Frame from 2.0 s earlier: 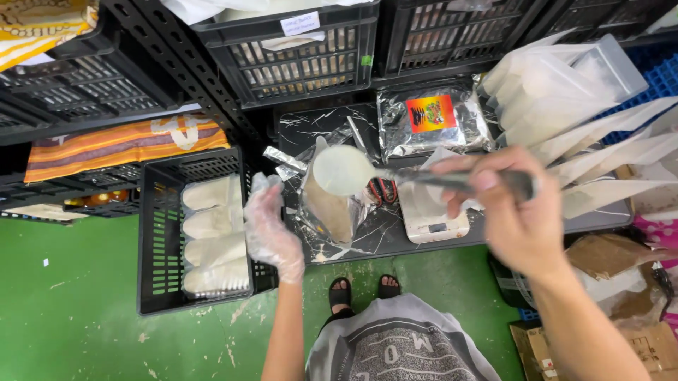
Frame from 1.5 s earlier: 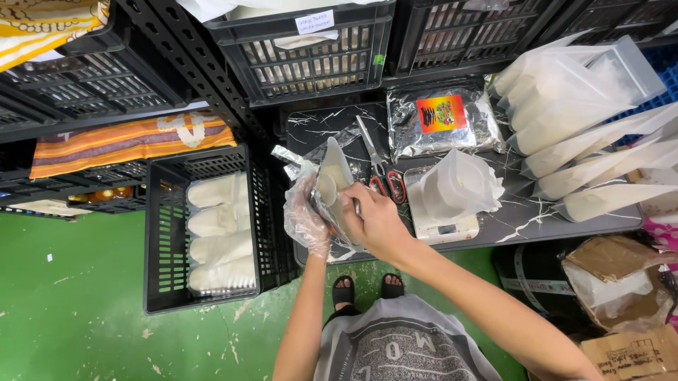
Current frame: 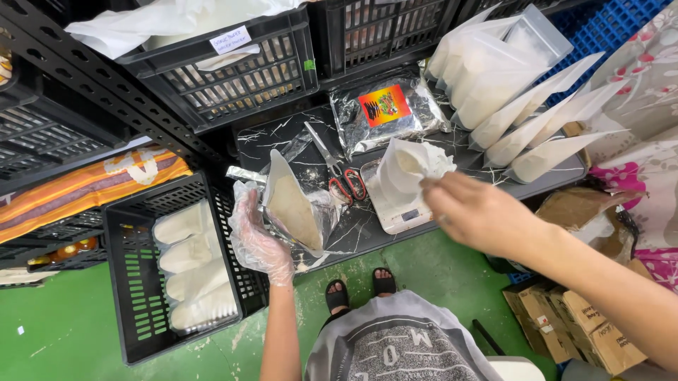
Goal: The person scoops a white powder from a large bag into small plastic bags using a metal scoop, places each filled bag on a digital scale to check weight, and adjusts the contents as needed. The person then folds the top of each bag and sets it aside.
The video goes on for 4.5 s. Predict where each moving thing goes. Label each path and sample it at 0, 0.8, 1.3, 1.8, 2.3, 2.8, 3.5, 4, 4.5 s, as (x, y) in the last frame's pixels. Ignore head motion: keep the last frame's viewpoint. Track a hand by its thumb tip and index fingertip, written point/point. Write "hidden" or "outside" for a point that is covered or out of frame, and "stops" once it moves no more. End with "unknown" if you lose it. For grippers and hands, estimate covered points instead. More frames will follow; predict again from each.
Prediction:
metal scoop: (415, 169) (383, 177) (286, 205) (274, 203) (288, 198) stops
translucent plastic pouch with powder: (403, 173) (403, 173) (403, 173) (403, 173) (403, 173) (403, 173) (403, 173) (406, 168) (418, 170)
crumpled white tissue: (436, 157) (436, 157) (436, 157) (436, 157) (436, 157) (436, 157) (452, 121) (426, 133) (447, 148)
large open foil bag of powder: (293, 206) (294, 209) (292, 210) (297, 221) (299, 207) stops
left hand: (243, 214)/(245, 195) (250, 219)/(259, 201) (256, 227)/(262, 207) (274, 212)/(265, 203) (243, 226)/(246, 213) (310, 277)/(325, 285) (368, 169)/(358, 167) (403, 141)/(386, 125) (416, 143)/(405, 124)
right hand: (443, 200)/(439, 208) (478, 190)/(472, 194) (301, 199)/(297, 202) (267, 207)/(261, 201) (330, 154)/(325, 155) (442, 180)/(445, 160) (447, 124)/(448, 118) (424, 141)/(421, 130) (440, 148)/(442, 144)

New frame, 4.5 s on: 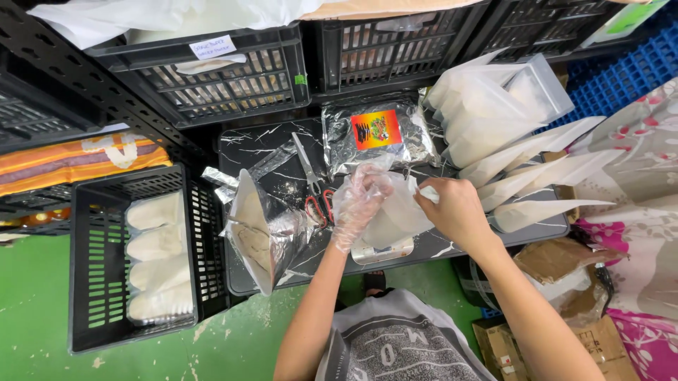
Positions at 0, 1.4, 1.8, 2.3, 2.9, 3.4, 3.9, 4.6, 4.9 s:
translucent plastic pouch with powder: (392, 212) (387, 189) (382, 195) (396, 201) (389, 196) (441, 218) (556, 271) (602, 213) (613, 221)
crumpled white tissue: (426, 194) (422, 207) (409, 208) (459, 160) (412, 180) stops
left hand: (394, 185)/(386, 163) (369, 166)/(384, 161) (369, 175)/(357, 173) (385, 177)/(365, 172) (375, 173)/(360, 166) (424, 195)/(423, 183) (498, 246)/(512, 241) (553, 223)/(543, 218) (457, 177)/(446, 173)
right hand: (418, 194)/(421, 190) (408, 208)/(415, 205) (398, 208)/(407, 206) (446, 164)/(461, 147) (423, 188)/(423, 189) (445, 205)/(446, 209) (575, 265)/(570, 270) (639, 206)/(662, 194) outside

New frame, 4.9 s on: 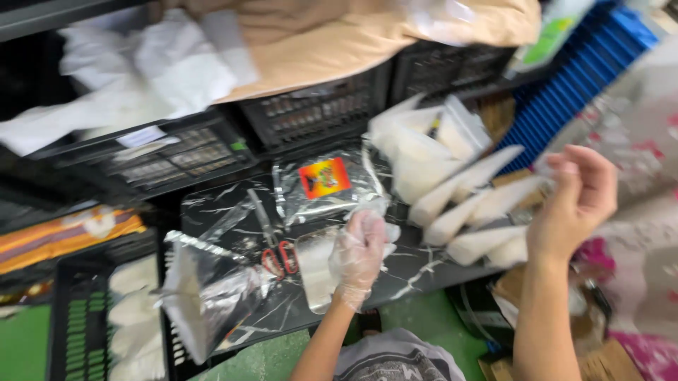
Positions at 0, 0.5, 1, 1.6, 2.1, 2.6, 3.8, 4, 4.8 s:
empty translucent plastic pouch: hidden hidden (255, 29) outside (333, 137) (341, 258) (350, 243) (348, 244) (323, 238)
stack of flat empty plastic pouches: (231, 48) (231, 48) (231, 37) (252, 69) stops
left hand: (380, 220)/(375, 216) (264, 236)/(269, 232) (271, 223)/(278, 216) (287, 211)/(289, 210) (278, 161)/(288, 159) (315, 244)/(295, 211) (352, 265)/(336, 243) (352, 262)/(333, 241) (352, 272)/(340, 237)
right hand: (557, 167)/(557, 157) (262, 60)/(273, 68) (296, 39)/(301, 42) (359, 17)/(362, 14) (361, 190)/(359, 185) (365, 230)/(357, 214) (370, 256)/(363, 246) (363, 264)/(364, 262) (363, 264)/(357, 248)

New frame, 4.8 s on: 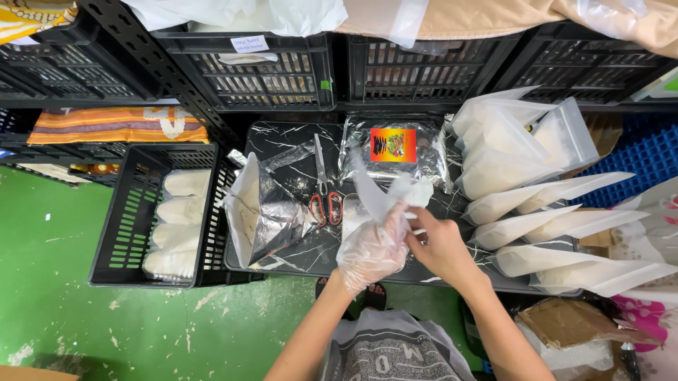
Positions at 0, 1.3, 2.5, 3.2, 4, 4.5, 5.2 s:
empty translucent plastic pouch: (379, 196) (403, 188) (429, 241) (431, 219) (251, 310) (240, 304) (200, 249)
left hand: (399, 236)/(398, 199) (438, 257)/(442, 250) (392, 195)/(401, 162) (412, 225)/(392, 210) (279, 351)/(268, 281) (267, 304)/(268, 286) (215, 251)/(185, 197)
right hand: (408, 234)/(408, 217) (426, 189)/(409, 164) (443, 228)/(400, 220) (454, 260)/(456, 233) (246, 327)/(242, 320) (229, 332)/(198, 317) (234, 200)/(238, 196)

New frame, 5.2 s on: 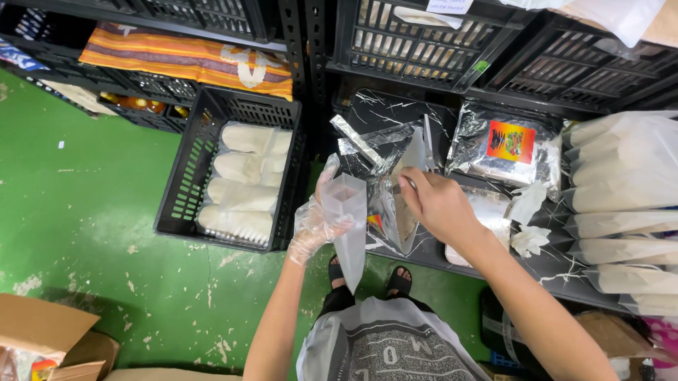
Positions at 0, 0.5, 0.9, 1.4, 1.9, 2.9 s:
metal scoop: (407, 184) (421, 189) (434, 195) (426, 202) (408, 209) (471, 178)
empty translucent plastic pouch: (347, 228) (352, 228) (353, 225) (355, 228) (362, 229) (348, 201)
left hand: (366, 233)/(333, 168) (355, 217)/(329, 164) (356, 219)/(330, 162) (362, 228)/(336, 161) (375, 229)/(346, 155) (365, 235)/(336, 150)
right hand: (403, 183)/(403, 180) (425, 208)/(426, 199) (466, 186)/(453, 192) (457, 203)/(449, 208) (416, 216)/(415, 219) (565, 163)/(541, 177)

